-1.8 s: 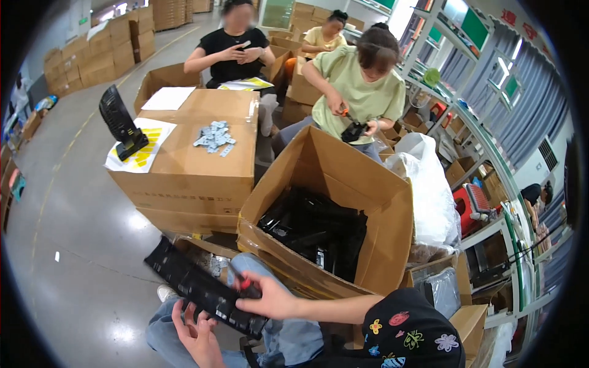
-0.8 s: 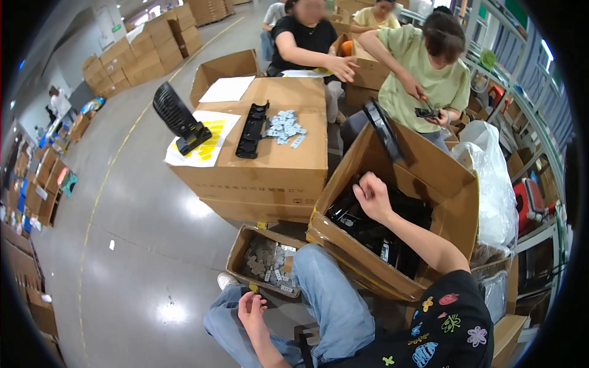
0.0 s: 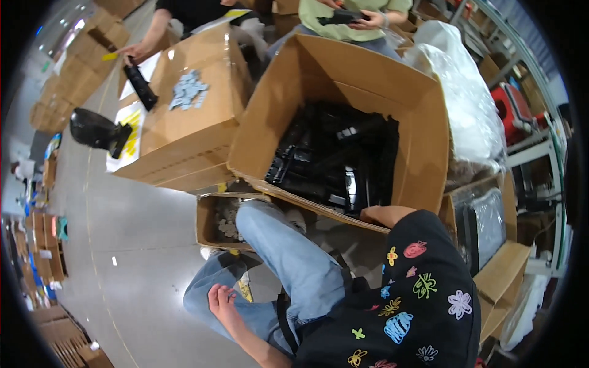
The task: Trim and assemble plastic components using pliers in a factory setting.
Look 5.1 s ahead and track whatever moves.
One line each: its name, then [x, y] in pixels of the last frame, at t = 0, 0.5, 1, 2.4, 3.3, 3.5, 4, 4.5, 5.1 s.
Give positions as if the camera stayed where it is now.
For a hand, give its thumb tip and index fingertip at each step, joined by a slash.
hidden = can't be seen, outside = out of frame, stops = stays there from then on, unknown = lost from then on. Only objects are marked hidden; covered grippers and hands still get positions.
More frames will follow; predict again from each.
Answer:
red and black needle-nose pliers: [360, 181] [390, 205] [234, 218] hidden [220, 240] [235, 253] [236, 269] [237, 298] [227, 316]
long black plastic cover: hidden [377, 209] [192, 222] [156, 242] [185, 263] [197, 272] [207, 292] [197, 282] [189, 289]
small silver metal plate: hidden hidden hidden hidden [200, 254] [210, 266] hidden hidden hidden
left hand: [221, 289]/[219, 285] [222, 282]/[222, 277] [198, 233]/[203, 217] [167, 244]/[162, 240] [196, 259]/[187, 250] [216, 269]/[203, 259] [220, 291]/[216, 282] [201, 280]/[195, 275] [203, 295]/[197, 292]
right hand: [369, 232]/[372, 228] [368, 209]/[377, 209] [218, 229]/[213, 218] [267, 236]/[269, 234] [211, 252]/[209, 248] [222, 265]/[216, 259] [231, 283]/[224, 273] [266, 329]/[258, 317] [254, 349]/[246, 329]

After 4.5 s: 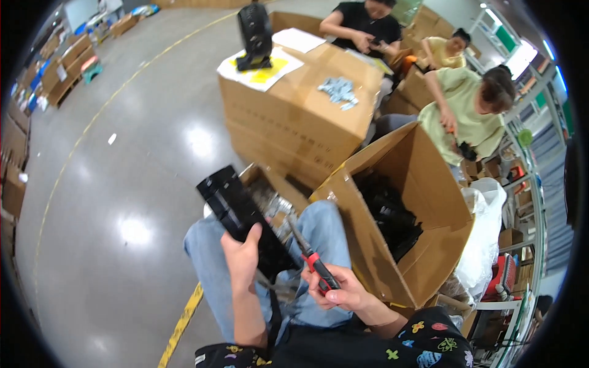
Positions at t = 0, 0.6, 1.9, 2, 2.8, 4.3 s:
red and black needle-nose pliers: [312, 258] [290, 269] [287, 280] [288, 280] [303, 278] [323, 199]
long black plastic cover: [247, 223] [253, 222] [234, 235] [235, 235] [239, 238] [225, 232]
left hand: [255, 224]/[250, 216] [263, 237]/[260, 230] [255, 247]/[249, 238] [256, 248]/[250, 238] [265, 251]/[258, 244] [245, 244]/[236, 237]
right hand: [328, 297]/[313, 286] [319, 310]/[288, 293] [311, 322]/[292, 309] [310, 321]/[292, 308] [332, 301]/[296, 292] [319, 231]/[311, 198]

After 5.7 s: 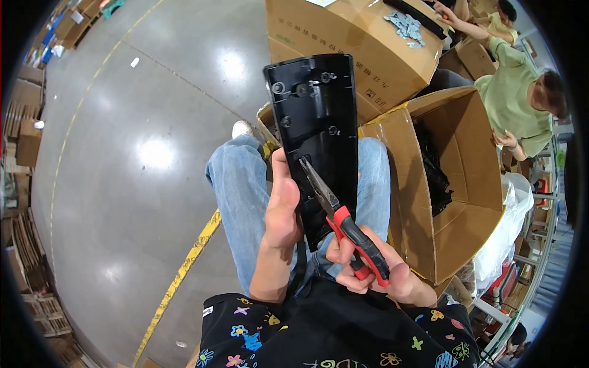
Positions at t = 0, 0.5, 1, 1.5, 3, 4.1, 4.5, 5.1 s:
red and black needle-nose pliers: [342, 219] [340, 222] [347, 218] [341, 219] [326, 252] [372, 183] [397, 183] [393, 175]
long black plastic cover: [318, 147] [313, 149] [327, 145] [324, 147] [306, 163] [264, 154] [323, 142] [320, 143]
left hand: [280, 176]/[315, 137] [273, 182]/[306, 142] [295, 184]/[293, 145] [289, 180]/[292, 143] [278, 223]/[286, 167] [234, 182]/[270, 138] [307, 182]/[305, 153] [324, 183]/[311, 150]
right hand: [412, 268]/[339, 258] [412, 260]/[340, 261] [411, 254]/[344, 254] [397, 249]/[347, 257] [354, 272]/[299, 263] [344, 204]/[353, 162] [354, 209]/[368, 189] [358, 199]/[370, 178]

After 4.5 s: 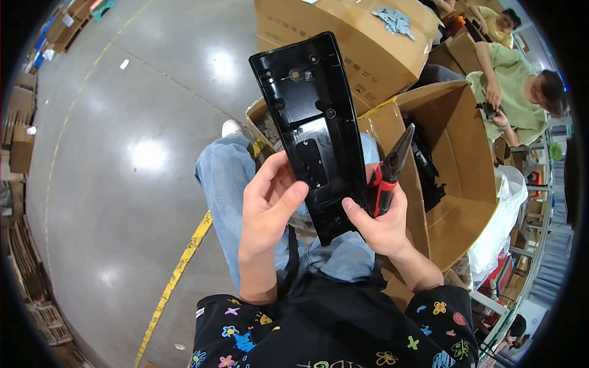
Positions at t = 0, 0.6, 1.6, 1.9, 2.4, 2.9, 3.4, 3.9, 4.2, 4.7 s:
red and black needle-nose pliers: [388, 177] [384, 170] [433, 85] [408, 180] hidden hidden hidden hidden hidden [291, 154]
long black plastic cover: [313, 138] [310, 138] [371, 1] stops
long black plastic cover: hidden hidden hidden hidden hidden hidden [371, 68] [242, 63] [246, 60] [232, 53]
left hand: [296, 178]/[293, 149] [314, 179]/[300, 146] [297, 158]/[296, 150] [206, 214]/[205, 211] [242, 261]/[242, 264] [240, 283]/[237, 285] [292, 107]/[283, 79] [248, 66]/[247, 63] [259, 63]/[260, 55] [225, 53]/[230, 40]
right hand: [345, 204]/[359, 184] [349, 194]/[361, 173] [428, 79]/[436, 81] [404, 183]/[407, 183] [394, 186]/[399, 182] [418, 186]/[418, 189] [403, 147]/[403, 134] [295, 118]/[299, 118] [300, 163]/[302, 150] [293, 158]/[295, 155]

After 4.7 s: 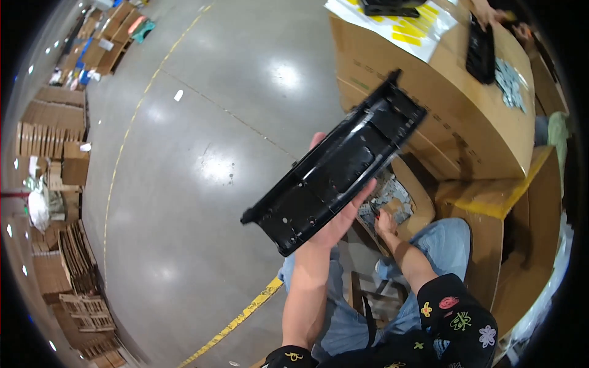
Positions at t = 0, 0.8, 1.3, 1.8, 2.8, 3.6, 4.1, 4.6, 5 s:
red and black needle-nose pliers: [376, 213] [481, 313] [462, 348] [451, 356] [428, 366] [418, 360] outside outside [441, 338]
long black plastic cover: [336, 170] [413, 329] outside [401, 307] [401, 318] [402, 339] [409, 338] [395, 345] [400, 331]
small silver metal plate: hidden [446, 319] outside hidden hidden hidden hidden hidden hidden
left hand: [328, 179]/[327, 137] [430, 340]/[430, 320] outside/[432, 361] [419, 310]/[421, 297] [412, 325]/[413, 319] [415, 348]/[416, 346] [419, 348]/[422, 347] [411, 353]/[414, 351] [403, 343]/[403, 342]
right hand: [378, 218]/[380, 215] [465, 315]/[462, 306] [440, 360]/[440, 354] outside outside outside outside outside [446, 346]/[449, 343]

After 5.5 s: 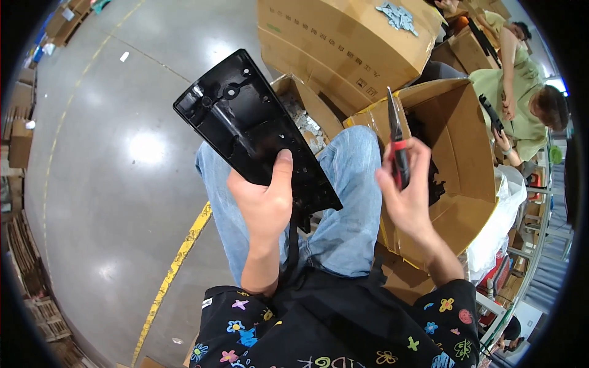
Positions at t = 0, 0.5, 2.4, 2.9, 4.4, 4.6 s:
red and black needle-nose pliers: [399, 147] [452, 110] [329, 217] [344, 235] [370, 170] [395, 174]
long black plastic cover: [258, 143] [339, 180] [317, 135] [315, 135] [298, 131] [325, 129]
left hand: [284, 150]/[275, 137] [283, 156]/[331, 141] [277, 171]/[301, 136] [277, 208]/[330, 141] [258, 172]/[299, 126] [305, 177]/[295, 130]
right hand: [377, 175]/[395, 146] [448, 131]/[443, 115] [350, 262]/[331, 248] [386, 276]/[330, 258] [331, 206]/[353, 159] [356, 199]/[375, 164]

